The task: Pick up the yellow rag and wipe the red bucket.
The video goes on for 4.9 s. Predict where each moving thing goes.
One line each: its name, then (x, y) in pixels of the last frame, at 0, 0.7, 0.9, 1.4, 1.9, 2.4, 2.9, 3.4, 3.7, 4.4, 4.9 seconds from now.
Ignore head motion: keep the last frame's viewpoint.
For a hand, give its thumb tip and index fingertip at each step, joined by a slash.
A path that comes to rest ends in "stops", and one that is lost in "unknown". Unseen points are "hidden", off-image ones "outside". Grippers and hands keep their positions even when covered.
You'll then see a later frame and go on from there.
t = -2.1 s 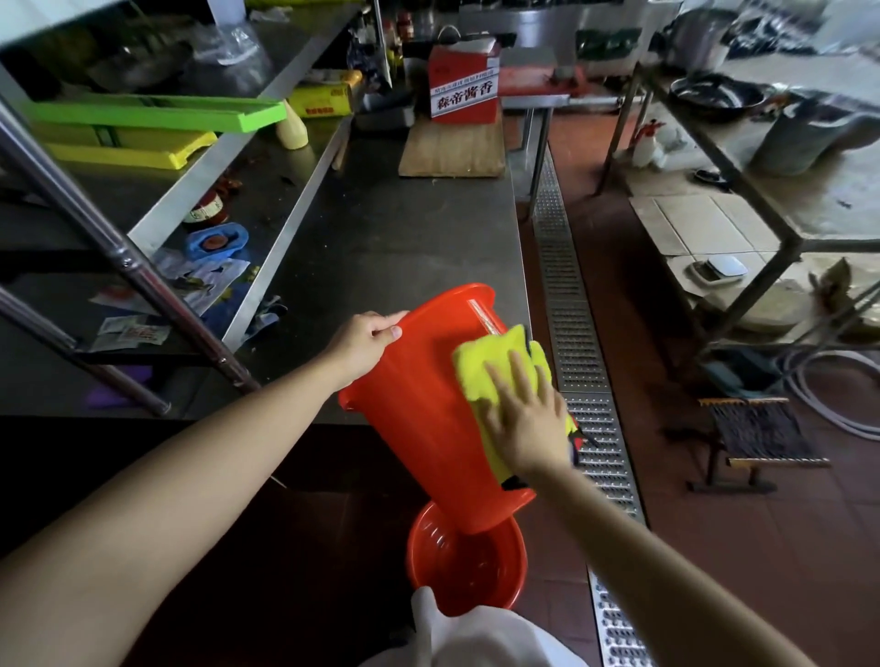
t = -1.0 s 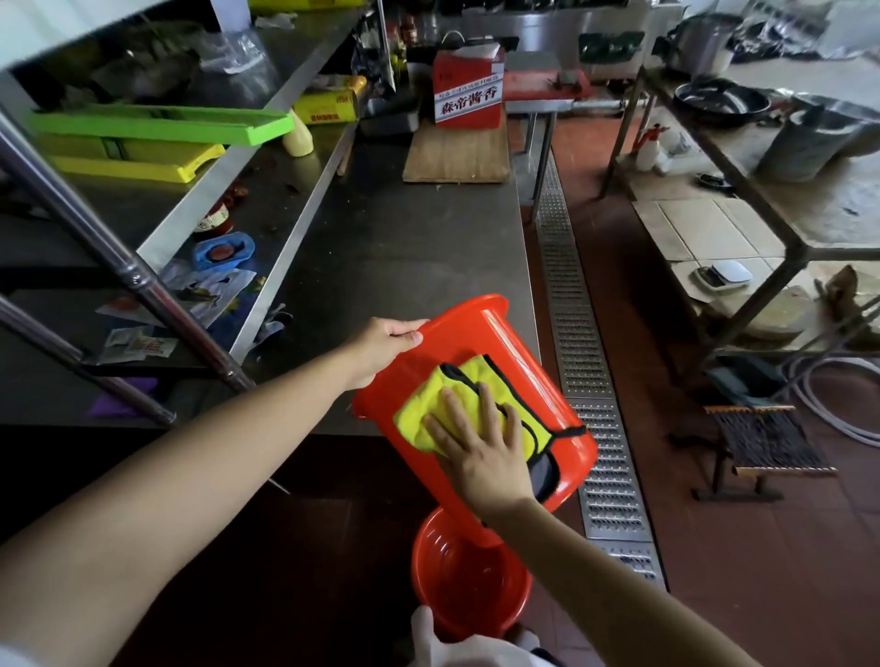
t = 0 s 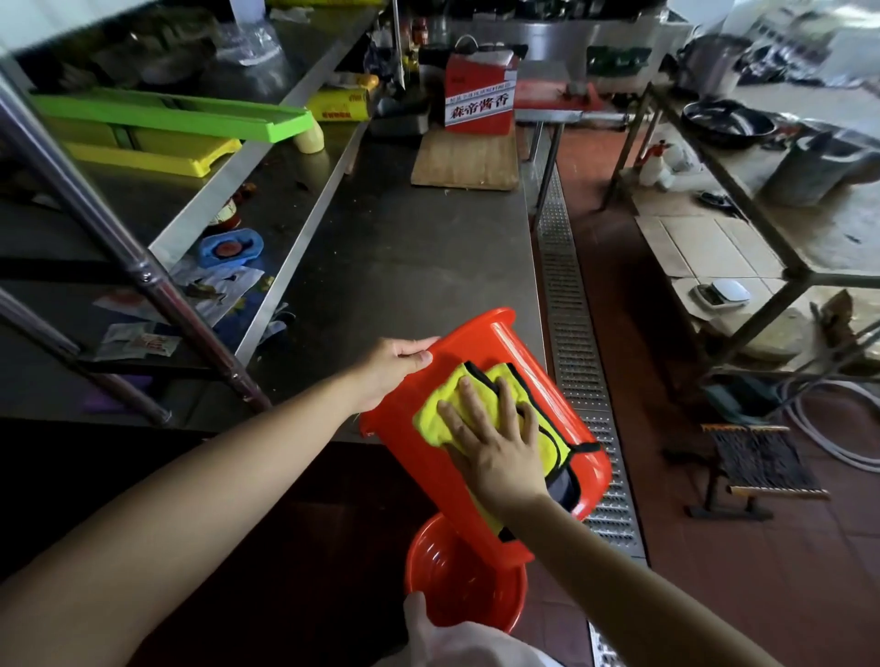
red plastic bucket: (485, 433) (485, 424) (485, 422) (485, 424) (492, 429) (481, 433) (477, 437) (472, 452) (471, 461) (503, 441) (511, 418)
yellow rag with dark trim: (490, 429) (535, 457) (529, 446) (500, 395) (545, 469) (498, 409) (544, 462) (473, 393) (508, 451) (511, 406) (492, 401)
left hand: (431, 359)/(438, 342) (433, 351)/(442, 333) (427, 353)/(435, 336) (415, 355)/(424, 337) (443, 346)/(443, 325) (447, 332)/(444, 320) (440, 339)/(441, 328) (420, 358)/(424, 345) (431, 374)/(432, 355) (468, 327)/(472, 331) (469, 330)/(468, 323)
right hand: (447, 444)/(447, 401) (504, 507)/(500, 455) (493, 478)/(490, 429) (476, 413)/(473, 373) (520, 505)/(516, 455) (471, 429)/(467, 389) (522, 488)/(518, 446) (450, 404)/(444, 368) (480, 479)/(475, 435) (479, 430)/(472, 388) (467, 438)/(452, 395)

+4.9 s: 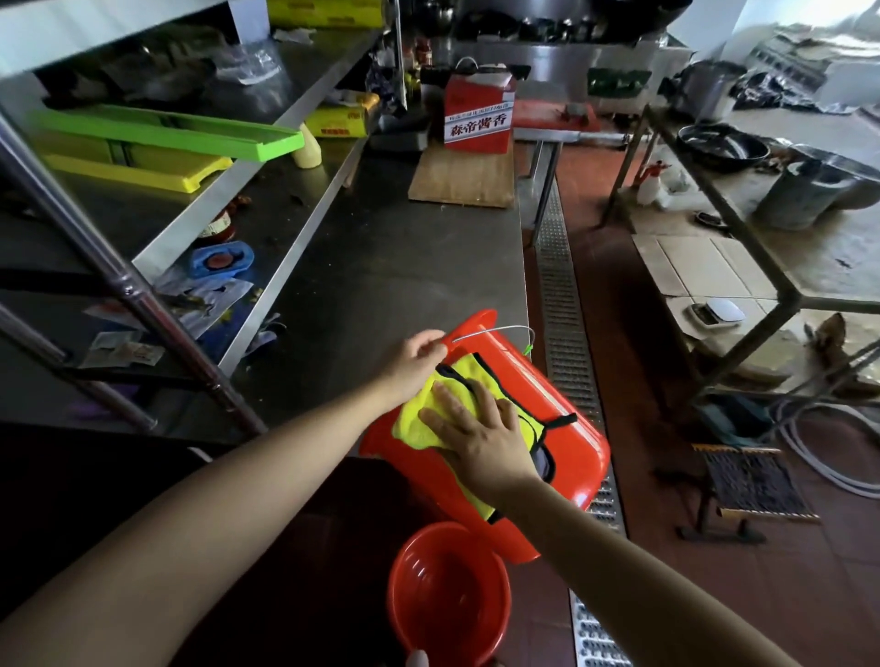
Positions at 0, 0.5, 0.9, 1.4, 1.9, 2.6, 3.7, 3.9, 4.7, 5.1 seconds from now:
red plastic bucket: (485, 437) (480, 437) (483, 434) (484, 442) (480, 443) (481, 440) (494, 434) (486, 440) (492, 437) (504, 444)
yellow rag with dark trim: (467, 419) (466, 402) (492, 394) (496, 402) (496, 391) (529, 397) (502, 471) (555, 443) (578, 463) (529, 464)
left hand: (446, 349)/(447, 341) (451, 339)/(446, 343) (451, 322)/(440, 343) (444, 358)/(432, 376) (436, 359)/(437, 342) (449, 354)/(447, 339) (462, 353)/(465, 340) (465, 353)/(466, 338) (473, 350)/(472, 337) (477, 352)/(477, 343)
right hand: (442, 456)/(428, 413) (446, 431)/(437, 395) (471, 404)/(468, 372) (470, 421)/(467, 383) (480, 401)/(472, 373) (512, 401)/(514, 370) (479, 508)/(453, 483) (540, 453)/(540, 418) (561, 477)/(566, 443) (498, 498)/(487, 458)

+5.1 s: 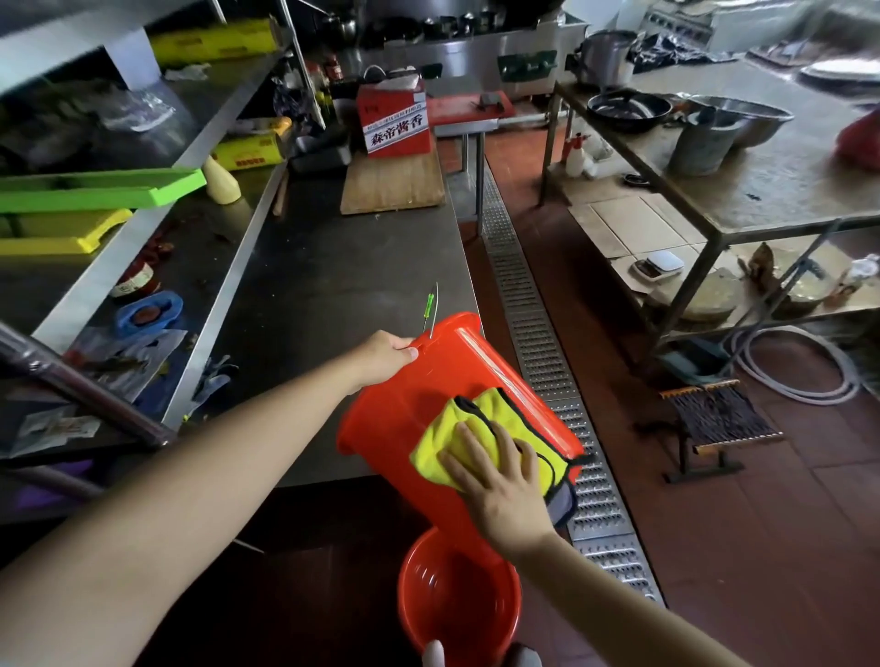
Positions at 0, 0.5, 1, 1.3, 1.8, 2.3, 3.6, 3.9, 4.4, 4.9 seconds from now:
red plastic bucket: (461, 433) (457, 432) (455, 439) (457, 436) (455, 446) (453, 445) (449, 456) (449, 457) (421, 421) (392, 429)
yellow rag with dark trim: (488, 447) (476, 436) (454, 404) (481, 428) (464, 410) (524, 464) (513, 458) (512, 453) (468, 362) (352, 381)
left hand: (416, 350)/(417, 341) (413, 353)/(413, 341) (406, 357)/(406, 348) (409, 356)/(411, 344) (394, 377)/(392, 362) (390, 381)/(388, 366) (367, 404)/(368, 388) (365, 402)/(366, 397) (294, 416)/(309, 413) (279, 497)/(300, 489)
right hand: (465, 486)/(446, 450) (452, 480)/(439, 443) (426, 426)/(418, 392) (461, 461)/(452, 426) (435, 430)/(429, 401) (525, 493)/(503, 453) (499, 488)/(491, 446) (495, 477)/(487, 439) (452, 386)/(443, 353) (344, 405)/(330, 375)

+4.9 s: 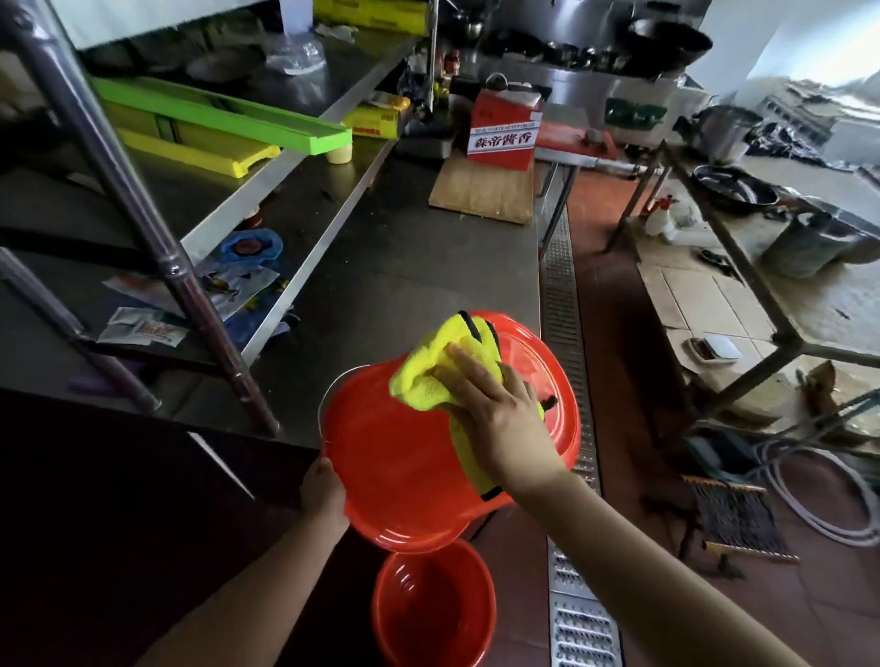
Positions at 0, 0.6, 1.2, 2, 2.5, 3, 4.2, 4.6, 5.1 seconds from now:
red plastic bucket: (447, 433) (467, 432) (476, 427) (474, 412) (472, 408) (473, 410) (470, 420) (473, 427) (468, 416)
yellow rag with dark trim: (461, 382) (437, 412) (471, 381) (461, 357) (466, 363) (466, 378) (525, 406) (524, 415) (483, 418)
left hand: (326, 463)/(344, 462) (377, 465)/(378, 458) (439, 454)/(433, 407) (449, 458)/(437, 411) (451, 454)/(441, 407) (450, 456)/(441, 406) (439, 445)/(437, 399) (437, 441)/(433, 399) (427, 432)/(432, 393)
right hand: (448, 403)/(440, 369) (421, 426)/(418, 397) (451, 386)/(452, 359) (425, 363)/(427, 336) (440, 376)/(434, 352) (443, 390)/(433, 365) (518, 414)/(512, 386) (512, 425)/(502, 399) (470, 426)/(446, 391)

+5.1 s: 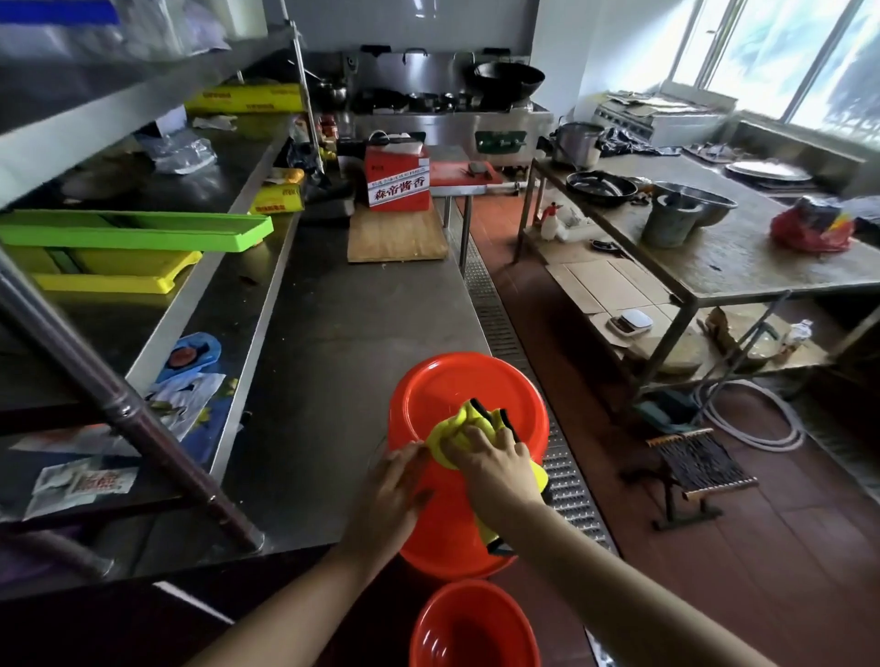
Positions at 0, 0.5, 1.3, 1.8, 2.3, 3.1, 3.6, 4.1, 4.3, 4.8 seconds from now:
red plastic bucket: (467, 457) (444, 442) (450, 447) (443, 451) (438, 450) (442, 445) (453, 445) (455, 450) (452, 456) (443, 457)
yellow rag with dark trim: (481, 454) (447, 398) (506, 461) (459, 456) (425, 420) (434, 390) (486, 386) (517, 434) (512, 468) (465, 512)
left hand: (434, 487)/(426, 446) (433, 487)/(424, 458) (435, 480)/(430, 450) (402, 468)/(390, 416) (396, 473)/(388, 429) (426, 484)/(419, 443) (427, 483)/(421, 440) (427, 486)/(420, 442) (427, 485)/(422, 442) (423, 480)/(423, 437)
right hand: (472, 466)/(439, 440) (430, 404)/(415, 386) (499, 470)/(470, 445) (464, 494)/(423, 461) (409, 418)/(388, 405) (422, 372)/(404, 363) (477, 367)/(477, 359) (538, 431)/(518, 408) (532, 454)/(524, 447) (482, 502)/(465, 468)

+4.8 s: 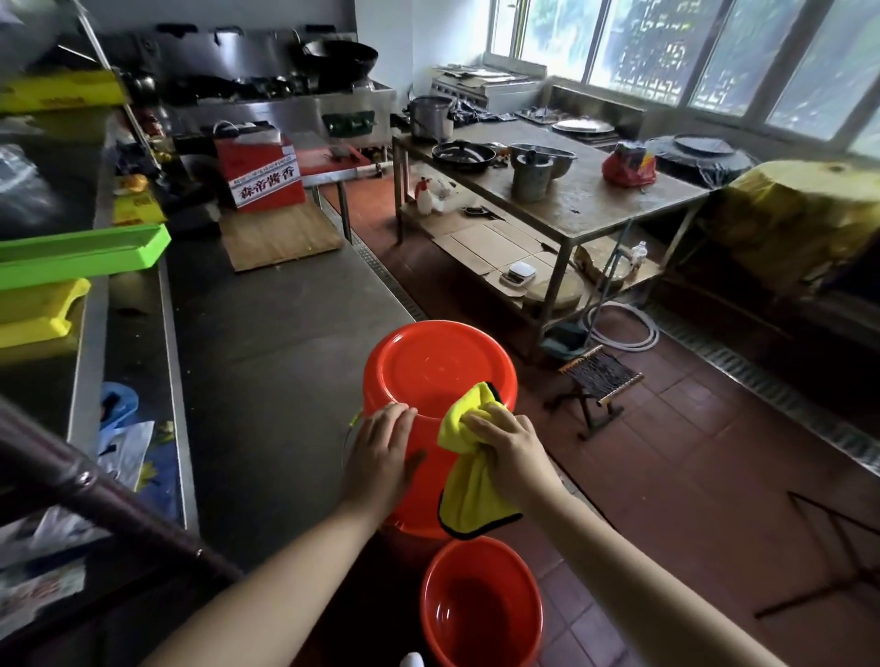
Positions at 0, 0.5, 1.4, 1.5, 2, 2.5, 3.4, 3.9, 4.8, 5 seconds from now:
red plastic bucket: (437, 421) (435, 420) (435, 413) (438, 414) (438, 412) (436, 412) (438, 413) (436, 417) (468, 423) (468, 423)
yellow rag with dark trim: (476, 461) (440, 432) (423, 389) (418, 372) (446, 408) (467, 398) (452, 421) (475, 363) (491, 520) (472, 575)
left hand: (427, 447)/(410, 410) (397, 438)/(391, 401) (390, 448)/(396, 404) (389, 448)/(393, 407) (391, 451)/(393, 408) (393, 449)/(393, 409) (395, 469)/(395, 407) (389, 456)/(391, 403) (446, 494)/(446, 468) (453, 543)/(444, 522)
right hand: (486, 446)/(462, 423) (434, 431)/(403, 411) (402, 379)/(395, 363) (403, 358)/(395, 347) (435, 386)/(417, 379) (464, 382)/(451, 373) (436, 393)/(418, 391) (465, 346)/(460, 339) (474, 495)/(454, 419) (463, 512)/(447, 463)

